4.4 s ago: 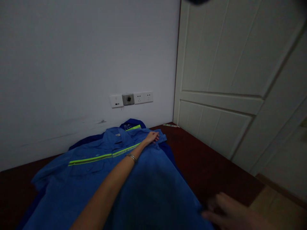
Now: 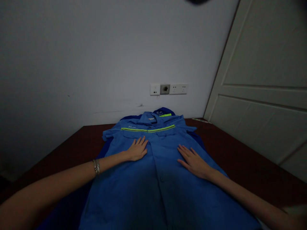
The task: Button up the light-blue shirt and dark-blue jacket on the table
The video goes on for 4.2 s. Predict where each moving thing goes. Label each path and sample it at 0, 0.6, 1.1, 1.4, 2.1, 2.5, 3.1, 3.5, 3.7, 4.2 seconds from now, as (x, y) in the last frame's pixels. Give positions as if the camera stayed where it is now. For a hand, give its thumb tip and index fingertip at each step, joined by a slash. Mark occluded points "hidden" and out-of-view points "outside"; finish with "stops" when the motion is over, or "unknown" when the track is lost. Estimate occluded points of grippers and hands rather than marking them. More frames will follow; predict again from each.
light-blue shirt with reflective stripe: (155, 163) (155, 164) (157, 167) (156, 165) (153, 163) (153, 163) (154, 164) (153, 164) (153, 162) (151, 153)
left hand: (149, 150)/(149, 141) (162, 152)/(163, 145) (142, 147)/(142, 139) (124, 150)/(126, 143) (114, 161)/(118, 150) (113, 153)/(116, 153) (160, 194)/(170, 181) (158, 195)/(169, 181) (160, 191)/(169, 175) (141, 130)/(140, 132)
right hand: (179, 162)/(176, 149) (209, 187)/(208, 169) (159, 218)/(148, 185) (125, 187)/(123, 167) (122, 174)/(120, 168) (175, 150)/(177, 142) (186, 174)/(179, 159) (218, 183)/(214, 167) (217, 176)/(214, 161) (180, 129)/(179, 124)

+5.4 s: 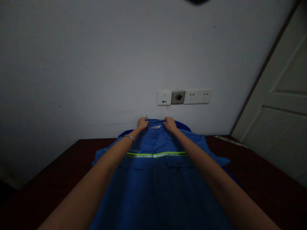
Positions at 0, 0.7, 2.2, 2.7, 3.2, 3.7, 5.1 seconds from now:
left hand: (148, 123)/(147, 124) (181, 136)/(180, 131) (183, 127)/(181, 127) (216, 177)/(216, 166) (159, 147)/(162, 143) (102, 145)/(105, 144) (99, 153)/(97, 153)
right hand: (165, 122)/(166, 122) (205, 136)/(204, 141) (219, 138)/(219, 141) (218, 141)/(218, 141) (188, 137)/(186, 132) (96, 180)/(95, 167) (85, 185)/(79, 183)

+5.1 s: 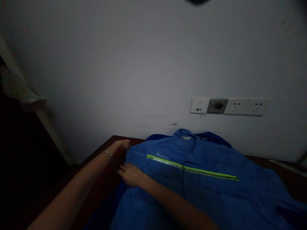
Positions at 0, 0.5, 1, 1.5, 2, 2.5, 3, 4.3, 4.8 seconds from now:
left hand: (131, 150)/(129, 149) (154, 130)/(153, 130) (185, 130)/(183, 129) (182, 136)/(179, 137) (186, 136)/(181, 136) (176, 139)/(177, 136) (185, 137)/(182, 136) (183, 130)/(180, 129) (184, 130)/(183, 130)
right hand: (123, 176)/(118, 172) (181, 144)/(177, 141) (195, 139)/(198, 137) (201, 137)/(198, 134) (208, 136)/(203, 134) (208, 136)/(204, 135) (207, 136)/(203, 136) (170, 146)/(168, 144) (174, 144)/(176, 140)

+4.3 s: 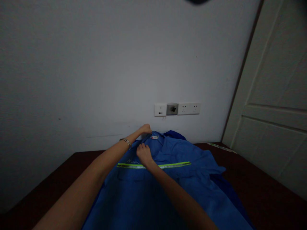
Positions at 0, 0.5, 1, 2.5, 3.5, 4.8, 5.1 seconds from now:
left hand: (151, 134)/(149, 133) (152, 133)/(150, 134) (149, 132)/(150, 133) (146, 146)/(144, 143) (151, 172)/(153, 163) unknown
right hand: (139, 151)/(138, 149) (143, 148)/(146, 144) (145, 151)/(146, 148) (165, 137)/(164, 134) (160, 169)/(156, 161) (164, 154)/(162, 155) (165, 153)/(162, 151)

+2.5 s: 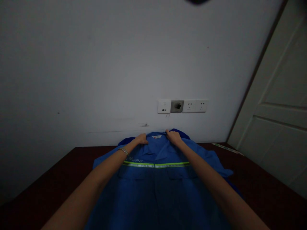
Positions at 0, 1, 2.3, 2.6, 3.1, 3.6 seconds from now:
left hand: (147, 144)/(145, 141) (152, 172)/(155, 162) unknown
right hand: (167, 135)/(167, 132) (162, 169)/(158, 160) (166, 153)/(164, 154) (168, 152)/(164, 150) (166, 139)/(168, 136) (170, 134)/(170, 134)

